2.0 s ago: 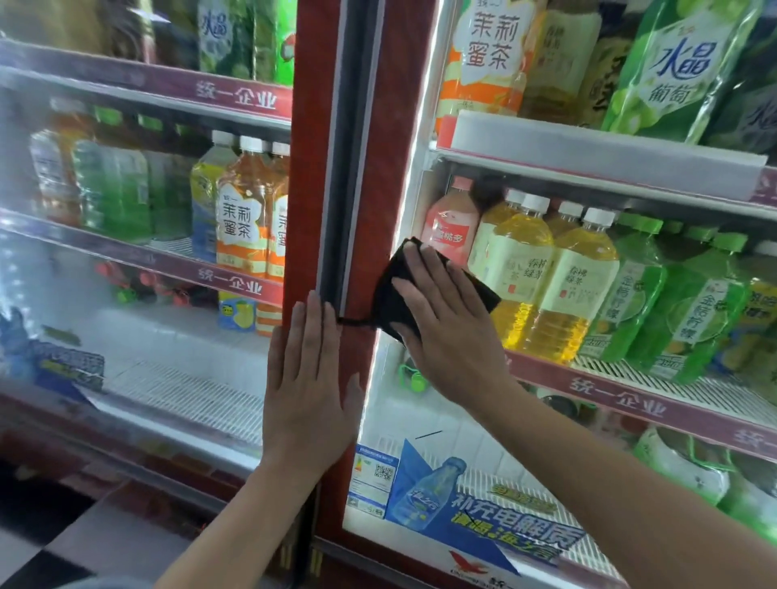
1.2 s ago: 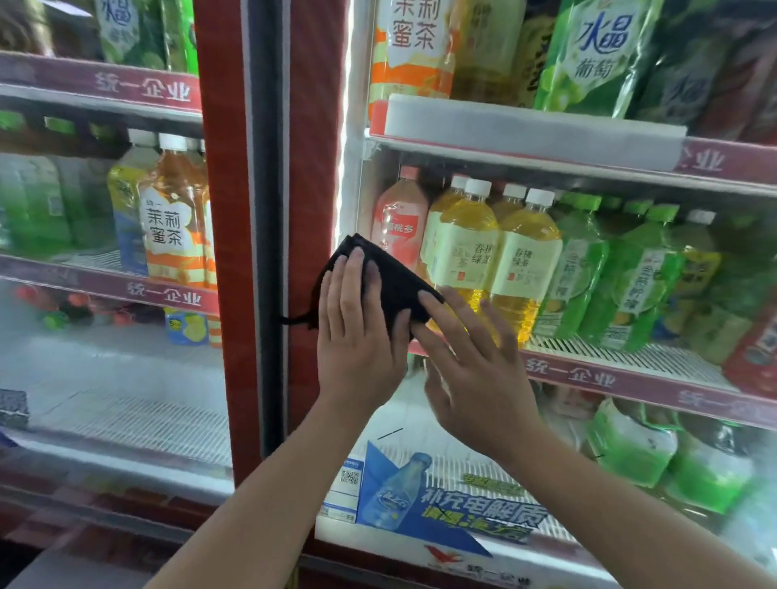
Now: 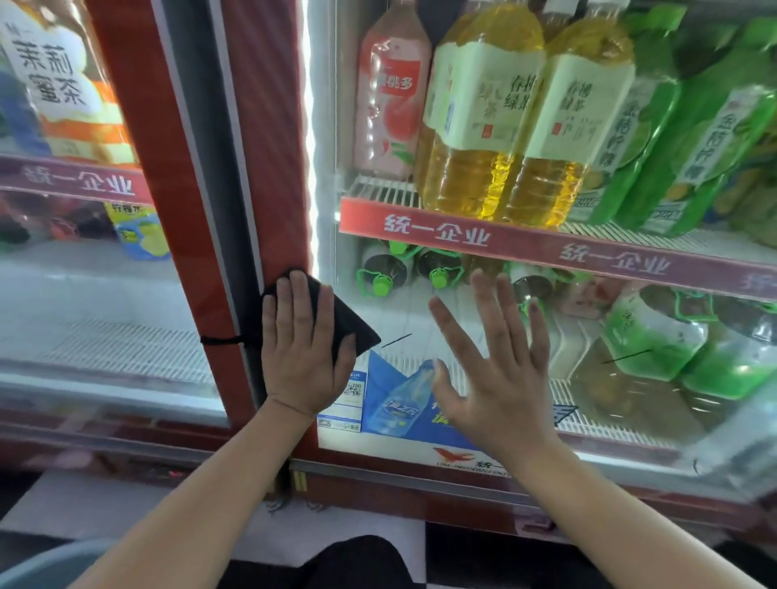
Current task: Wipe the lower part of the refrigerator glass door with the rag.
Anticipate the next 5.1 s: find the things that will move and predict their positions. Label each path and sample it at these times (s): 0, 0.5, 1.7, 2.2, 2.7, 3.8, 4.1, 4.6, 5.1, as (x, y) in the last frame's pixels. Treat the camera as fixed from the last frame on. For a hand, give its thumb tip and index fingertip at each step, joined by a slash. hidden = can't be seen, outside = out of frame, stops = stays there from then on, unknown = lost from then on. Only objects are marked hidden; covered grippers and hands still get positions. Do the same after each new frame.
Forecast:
black rag: (308, 324) (381, 318) (339, 294) (455, 285) (490, 315) (586, 356) (714, 273) (670, 397) outside
left hand: (350, 324)/(321, 275) (424, 336)/(425, 285) (382, 314)/(403, 266) (495, 306)/(496, 243) (514, 342)/(552, 293) (600, 385)/(662, 347) (750, 299)/outside (683, 437)/(745, 398) outside
right hand: (445, 350)/(442, 290) (471, 350)/(492, 301) (503, 368)/(507, 307) (575, 354)/(623, 297) (625, 381)/(682, 322) (666, 401)/(719, 331) (729, 396)/outside (752, 414)/outside outside

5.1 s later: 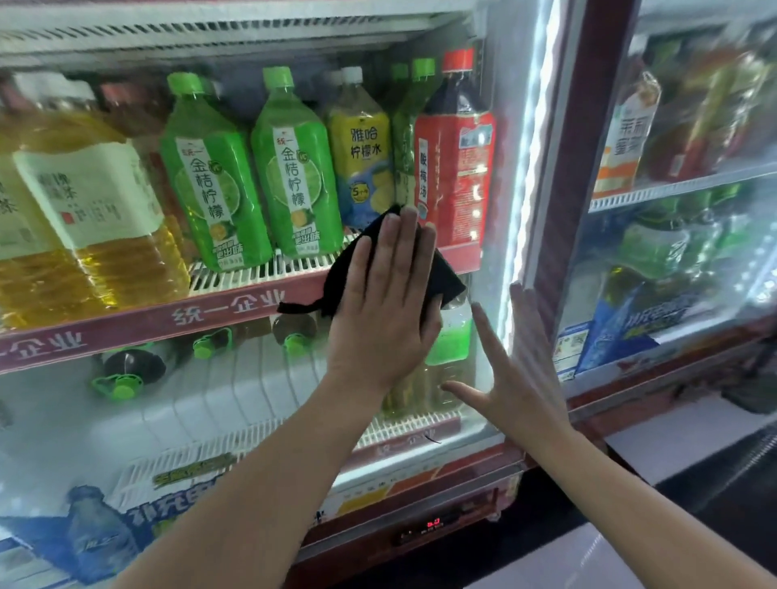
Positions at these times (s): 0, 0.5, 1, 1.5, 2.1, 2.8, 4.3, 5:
black rag: (390, 267) (413, 372) (445, 307) (524, 305) (528, 317) (453, 354) (501, 415) (437, 449)
left hand: (437, 286)/(421, 218) (446, 403)/(459, 352) (481, 337)/(500, 277) (558, 332)/(577, 277) (476, 387)/(488, 330) (399, 415)/(336, 387) (390, 472)/(333, 442) (379, 477)/(336, 443)
right hand: (442, 379)/(481, 296) (457, 396)/(496, 322) (508, 403)/(549, 330) (564, 370)/(575, 321) (506, 340)/(525, 300) (418, 379)/(423, 342) (478, 424)/(493, 392) (416, 465)/(415, 437)

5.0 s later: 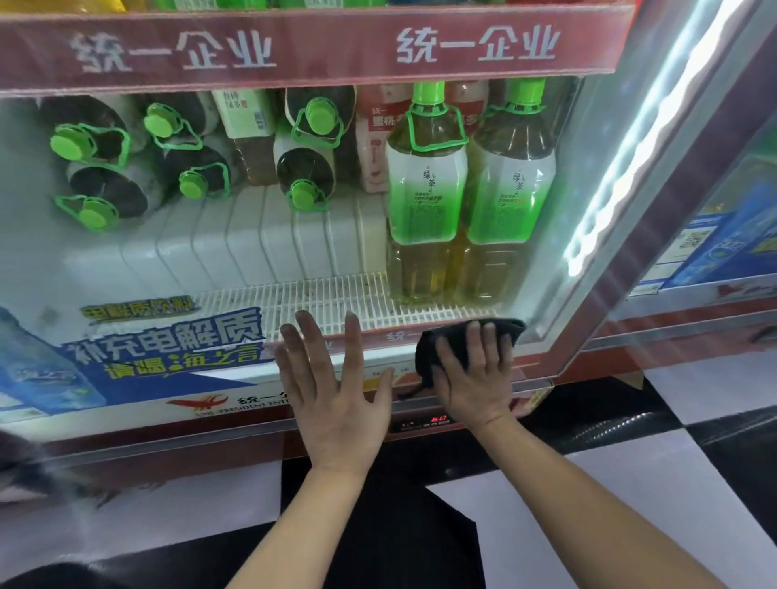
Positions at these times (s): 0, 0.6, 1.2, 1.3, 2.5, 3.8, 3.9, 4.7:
black rag: (466, 345) (482, 326) (481, 270) (465, 282) (276, 330) (174, 374) (185, 400) (31, 328)
left hand: (389, 364)/(340, 313) (393, 362)/(340, 309) (380, 372)/(330, 317) (365, 381)/(314, 324) (235, 405)/(163, 346) (86, 433)/outside (72, 435)/outside (5, 456)/outside
right hand: (435, 359)/(442, 326) (456, 342)/(450, 308) (447, 289)/(454, 243) (428, 298)/(440, 251) (253, 351)/(232, 311) (165, 394)/(119, 364) (193, 415)/(130, 393) (30, 351)/outside

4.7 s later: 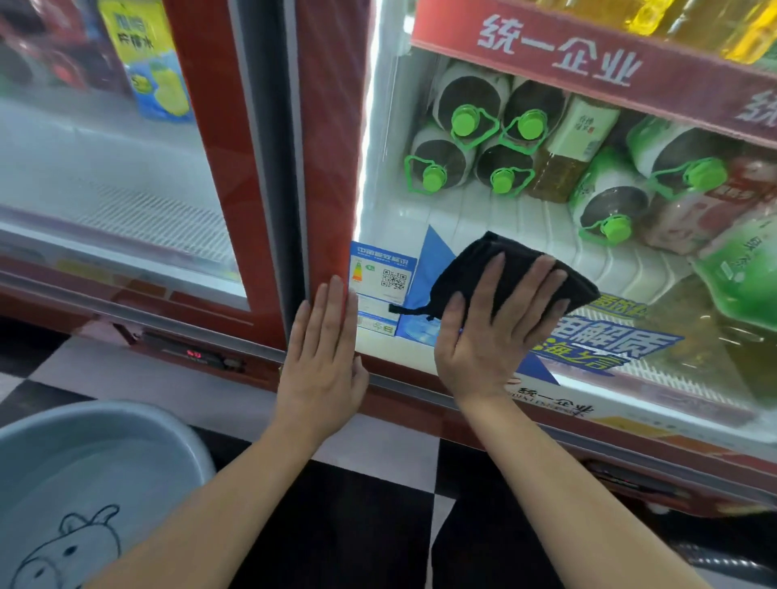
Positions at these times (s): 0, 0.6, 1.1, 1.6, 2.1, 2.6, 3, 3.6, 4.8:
black rag: (507, 282) (402, 318) (359, 280) (363, 291) (358, 285) (349, 354) (385, 328) (421, 364) (482, 390)
left hand: (353, 354)/(344, 290) (335, 349)/(328, 287) (347, 339)/(347, 287) (391, 301)/(369, 271) (378, 306)/(397, 269) (354, 375)/(393, 369) (396, 351)/(436, 338) (422, 379)/(465, 377) (474, 407)/(526, 412)
right hand: (462, 293)/(508, 255) (386, 337)/(374, 298) (372, 314)/(353, 264) (460, 356)/(430, 315) (487, 370)/(481, 328) (486, 364)/(482, 322) (518, 383)/(534, 339) (532, 403)/(553, 354) (595, 421)/(629, 377)

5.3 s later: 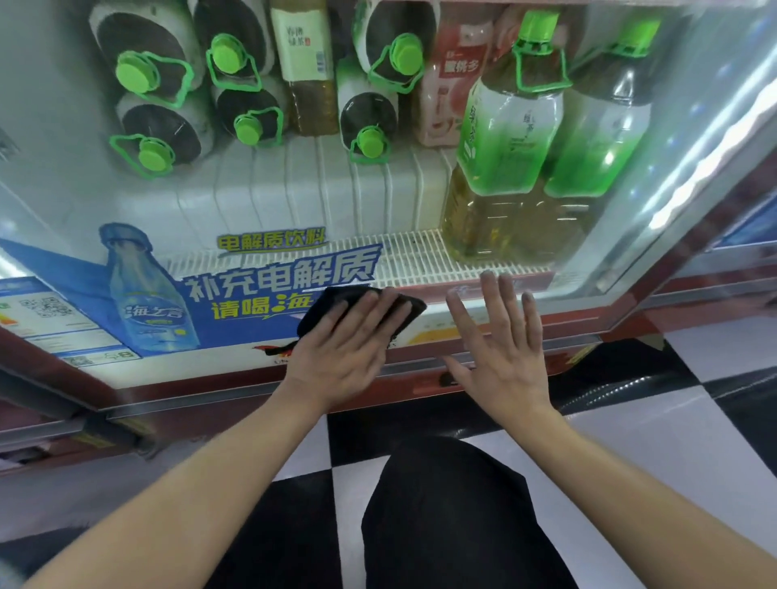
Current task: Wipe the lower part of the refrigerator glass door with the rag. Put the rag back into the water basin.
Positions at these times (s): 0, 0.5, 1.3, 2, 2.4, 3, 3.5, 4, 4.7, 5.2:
black rag: (357, 313) (339, 364) (422, 323) (492, 285) (518, 320) (565, 301) (588, 311) (506, 335) (138, 502) outside
left hand: (383, 335)/(408, 296) (343, 384)/(388, 362) (431, 345)/(471, 313) (513, 317)/(552, 274) (527, 350)/(566, 313) (579, 342)/(626, 305) (596, 360)/(646, 317) (503, 367)/(541, 353) (183, 541)/(215, 505) outside
right hand: (452, 344)/(458, 285) (454, 346)/(457, 286) (502, 339)/(514, 278) (556, 341)/(571, 279) (601, 343)/(614, 288) (623, 367)/(651, 311) (653, 396)/(679, 341) (610, 373)/(607, 338) (202, 460)/(188, 448) outside

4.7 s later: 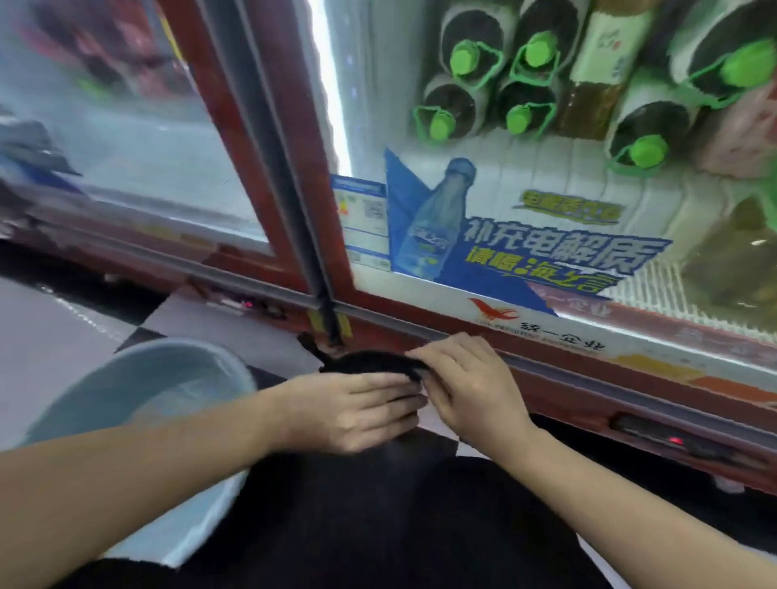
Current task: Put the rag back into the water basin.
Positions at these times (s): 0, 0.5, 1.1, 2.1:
black rag: (370, 367) (188, 522) (183, 518) (196, 531)
left hand: (384, 412)/(410, 401) (130, 551)/(166, 521) (144, 533)/(161, 507) (166, 550)/(166, 539)
right hand: (423, 360)/(414, 348) (213, 485)/(191, 482) (195, 496)/(184, 483) (215, 505)/(211, 494)

